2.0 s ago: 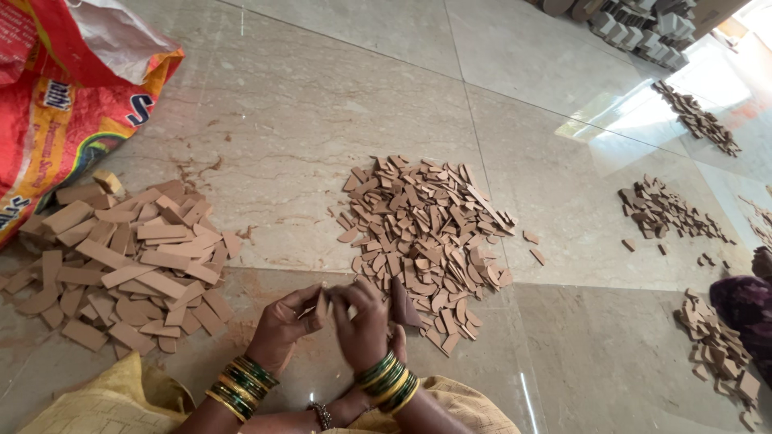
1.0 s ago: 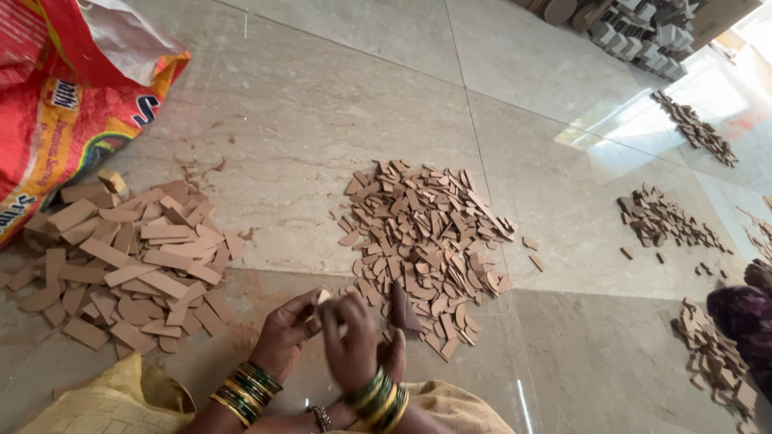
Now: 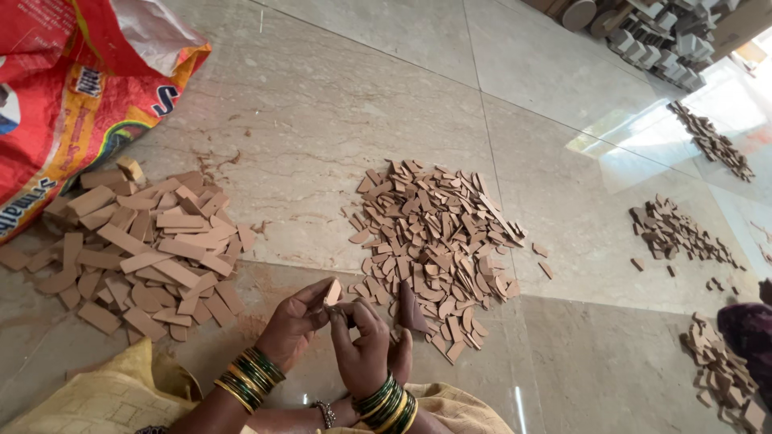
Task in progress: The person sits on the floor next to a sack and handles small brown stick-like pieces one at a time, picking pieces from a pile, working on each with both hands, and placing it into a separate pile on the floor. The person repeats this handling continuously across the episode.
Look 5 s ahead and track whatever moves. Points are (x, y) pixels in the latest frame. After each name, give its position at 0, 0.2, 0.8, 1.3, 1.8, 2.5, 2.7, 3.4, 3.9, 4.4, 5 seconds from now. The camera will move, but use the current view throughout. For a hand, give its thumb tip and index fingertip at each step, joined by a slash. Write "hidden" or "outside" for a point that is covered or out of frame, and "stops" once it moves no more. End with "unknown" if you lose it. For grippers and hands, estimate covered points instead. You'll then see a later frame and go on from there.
small brown wooden piece: (332, 293) (333, 306) (330, 301) (328, 300) (314, 294) (317, 292) (322, 297) stops
small dark sandpaper piece: (339, 310) (349, 290) (347, 285) (345, 287) (342, 292) (346, 286) (344, 289) (350, 288) (349, 285) (347, 295) (340, 300)
left hand: (329, 314)/(334, 281) (330, 315)/(339, 283) (326, 316)/(331, 281) (324, 299)/(332, 285) (314, 297)/(312, 279) (322, 307)/(323, 284) (327, 306)/(331, 288) (330, 303)/(335, 278) (324, 297)/(327, 269) (322, 306)/(308, 261) (322, 302)/(307, 265)
right hand: (340, 303)/(343, 307) (342, 299)/(342, 302) (342, 297)/(342, 291) (341, 299)/(338, 294) (342, 295)/(339, 297) (343, 291)/(343, 292) (344, 291)/(342, 292) (353, 285)/(346, 285) (346, 290)/(345, 287) (341, 298)/(339, 297) (338, 302)/(338, 299)

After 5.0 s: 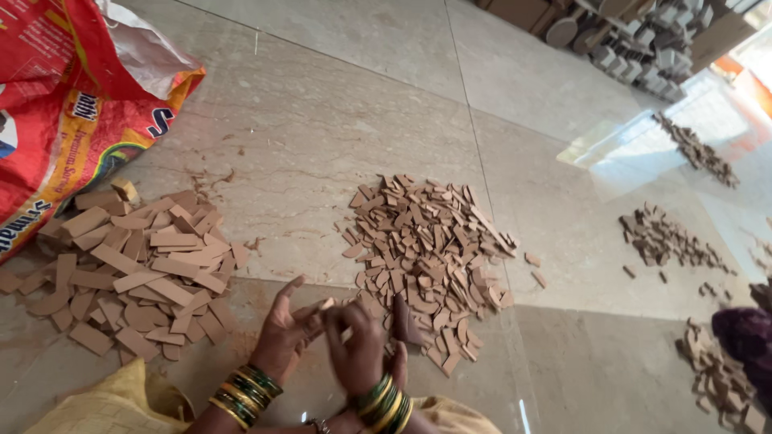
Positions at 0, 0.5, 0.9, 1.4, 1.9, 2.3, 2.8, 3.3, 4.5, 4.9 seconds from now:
left hand: (317, 317)/(301, 280) (311, 316)/(298, 287) (313, 318)/(301, 285) (314, 315)/(307, 287) (308, 316)/(302, 302) (313, 320)/(305, 304) (312, 314)/(302, 303) (315, 316)/(307, 303) (304, 302)/(301, 289) (304, 302)/(301, 289)
right hand: (332, 316)/(332, 313) (328, 318)/(327, 316) (328, 320)/(326, 312) (333, 316)/(331, 311) (329, 317)/(327, 315) (330, 313)/(331, 309) (325, 314)/(326, 313) (340, 305)/(341, 302) (322, 321)/(323, 301) (324, 316)/(323, 300)

